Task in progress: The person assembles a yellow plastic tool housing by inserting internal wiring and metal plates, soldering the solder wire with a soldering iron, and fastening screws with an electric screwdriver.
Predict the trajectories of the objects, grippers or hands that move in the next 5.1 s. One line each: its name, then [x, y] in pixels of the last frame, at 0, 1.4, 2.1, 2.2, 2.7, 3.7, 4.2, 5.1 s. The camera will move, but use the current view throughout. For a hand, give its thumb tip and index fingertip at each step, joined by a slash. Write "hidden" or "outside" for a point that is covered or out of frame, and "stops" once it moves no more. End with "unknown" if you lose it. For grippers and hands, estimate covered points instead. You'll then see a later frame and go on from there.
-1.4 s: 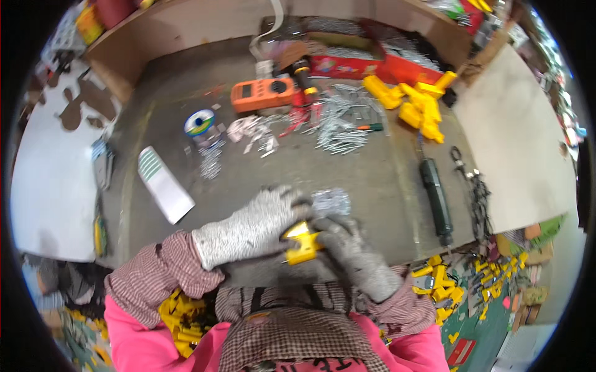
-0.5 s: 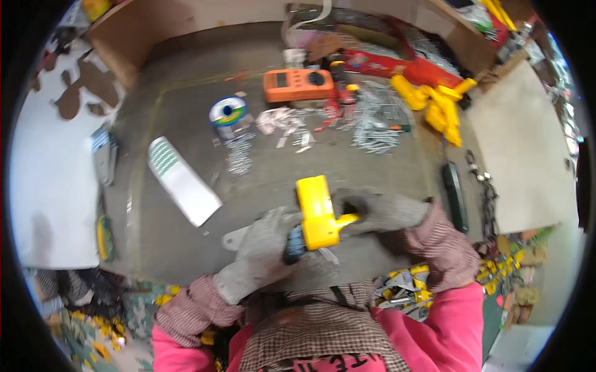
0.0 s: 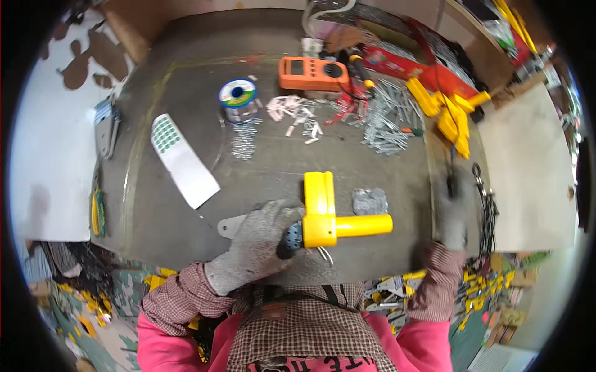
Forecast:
grey metal plate with perforated blue guard: [290, 235] [287, 227] [283, 231] [285, 230] [230, 231] [288, 240] stops
dark green electric screwdriver: [453, 186] [415, 200] [414, 198] [415, 199] [418, 206] stops
left hand: [301, 252]/[302, 210] [305, 235]/[297, 195] [280, 212]/[273, 199] [287, 222]/[280, 208] [295, 230]/[286, 221] [288, 233]/[296, 214] [288, 233]/[293, 216] [288, 229]/[295, 211]
right hand: [430, 194]/[438, 177] [450, 191]/[440, 172] [453, 190]/[443, 168] [453, 190]/[444, 168] [456, 198]/[443, 183] [458, 202]/[447, 187] [458, 202]/[447, 188] [456, 203]/[448, 177]

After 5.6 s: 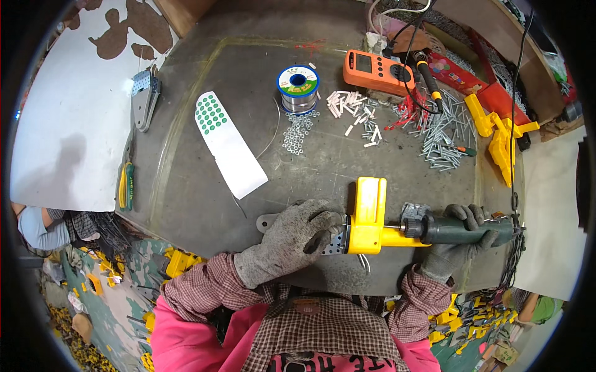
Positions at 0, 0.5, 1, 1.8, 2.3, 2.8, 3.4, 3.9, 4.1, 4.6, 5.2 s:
yellow plastic tool housing: [371, 227] [371, 228] [371, 228] [374, 181] [365, 188] [363, 191] [362, 191] [366, 195] [369, 172] [359, 234] [360, 244]
grey metal plate with perforated blue guard: [331, 244] [333, 244] [266, 225] [312, 193] [305, 194] [299, 188] [304, 185] [329, 197] [323, 196] [332, 241] [332, 241]
dark green electric screwdriver: [460, 230] [460, 232] [460, 235] [475, 205] [461, 202] [457, 207] [454, 207] [476, 210] [493, 192] [493, 222] [493, 222]
left hand: [327, 234]/[338, 220] [335, 238]/[341, 222] [332, 248]/[341, 220] [301, 247]/[308, 231] [312, 238]/[312, 225] [330, 221]/[327, 209] [329, 223]/[330, 211] [323, 215]/[324, 196] [312, 203]/[300, 177] [360, 144]/[363, 138] [316, 173]/[322, 166]
right hand: [495, 233]/[489, 212] [497, 236]/[490, 219] [498, 243]/[493, 225] [515, 208]/[503, 181] [498, 195]/[485, 174] [495, 201]/[481, 188] [492, 202]/[475, 189] [502, 192]/[482, 175] [488, 210]/[500, 195] [400, 241]/[396, 227] [519, 247]/[519, 239]

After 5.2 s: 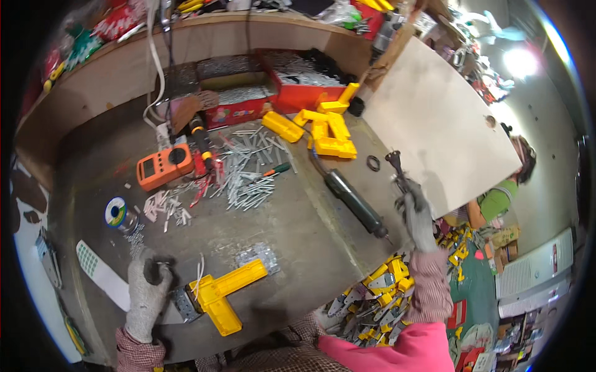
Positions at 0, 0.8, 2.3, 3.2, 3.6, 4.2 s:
black power cord: [402, 184] [276, 213] [270, 212] [275, 212] [283, 210] [293, 209]
small white insulating sleeve: hidden hidden hidden [193, 262] [199, 255] [204, 271]
left hand: [165, 269]/[167, 262] [186, 291]/[187, 282] [181, 264]/[185, 255] [193, 268]/[193, 258] [209, 267]/[202, 249] [180, 257]/[179, 250]
right hand: [401, 197]/[398, 190] [275, 282]/[268, 278] [207, 255]/[208, 261] [203, 255]/[206, 260] [203, 250]/[204, 247] [208, 257]/[207, 257]

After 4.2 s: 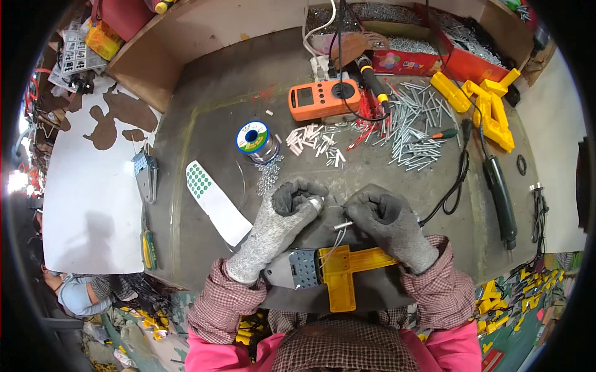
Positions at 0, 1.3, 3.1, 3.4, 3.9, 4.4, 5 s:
grey metal plate with perforated blue guard: [292, 270] [292, 270] [292, 270] [292, 270] [292, 270] [271, 263] [270, 262]
short red wire: hidden hidden hidden [353, 199] [360, 214] [360, 223] [361, 234]
left hand: [320, 202]/[320, 194] [347, 225]/[349, 208] [340, 142]/[334, 131] [344, 218]/[343, 189] [347, 219]/[348, 208] [337, 274]/[341, 264] [348, 250]/[348, 235]
right hand: [354, 210]/[351, 210] [350, 229]/[340, 203] [368, 190]/[359, 199] [389, 169]/[380, 170] [367, 218]/[367, 213] [363, 256]/[359, 246] [365, 227]/[366, 237]

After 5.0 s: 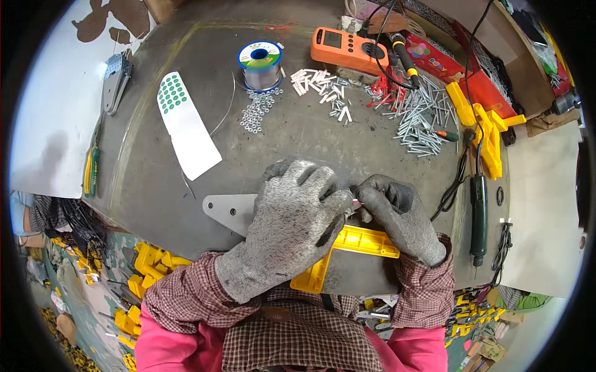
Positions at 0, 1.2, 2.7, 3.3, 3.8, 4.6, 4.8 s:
short red wire: [356, 201] [356, 202] hidden hidden [320, 187] [336, 203] [339, 206]
left hand: [337, 216]/[344, 198] [346, 213]/[348, 198] [346, 223]/[360, 182] [345, 225]/[368, 206] [314, 191]/[320, 162] [321, 247]/[340, 218] [328, 243]/[347, 219]
right hand: [362, 194]/[355, 207] [358, 207]/[360, 196] [362, 221]/[362, 207] [356, 222]/[360, 210] [344, 180]/[347, 183] [344, 209]/[345, 187] [347, 211]/[343, 197]

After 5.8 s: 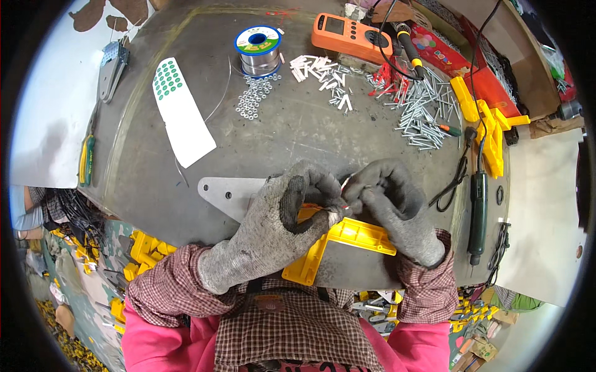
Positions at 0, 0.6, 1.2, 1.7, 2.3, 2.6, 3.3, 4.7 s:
grey metal plate with perforated blue guard: [232, 195] [232, 195] [232, 195] [232, 195] [232, 195] [232, 195] [242, 201] [270, 226]
black and yellow soldering iron: [410, 49] [410, 49] [410, 49] [410, 49] [410, 49] [410, 49] [410, 49] [404, 83]
white sheet with green stickers: [183, 113] [183, 113] [183, 113] [183, 113] [183, 113] [183, 113] [141, 73] [148, 81]
strand of solder wire: [226, 90] [226, 90] [226, 90] [226, 90] [226, 90] [226, 90] [226, 90] [330, 161]
short red wire: [345, 206] [344, 206] hidden hidden hidden [343, 199] [324, 197] [332, 200]
left hand: [335, 216]/[330, 192] [331, 214]/[332, 197] [320, 228]/[335, 228] [337, 222]/[335, 202] [333, 221]/[349, 206] [329, 206]/[335, 186] [170, 130]/[177, 112] [314, 156]/[325, 135]
right hand: [365, 191]/[357, 182] [352, 210]/[351, 201] [347, 216]/[344, 203] [352, 217]/[347, 203] [345, 218]/[351, 196] [355, 214]/[346, 193] [352, 218]/[359, 197] [409, 74]/[402, 46]

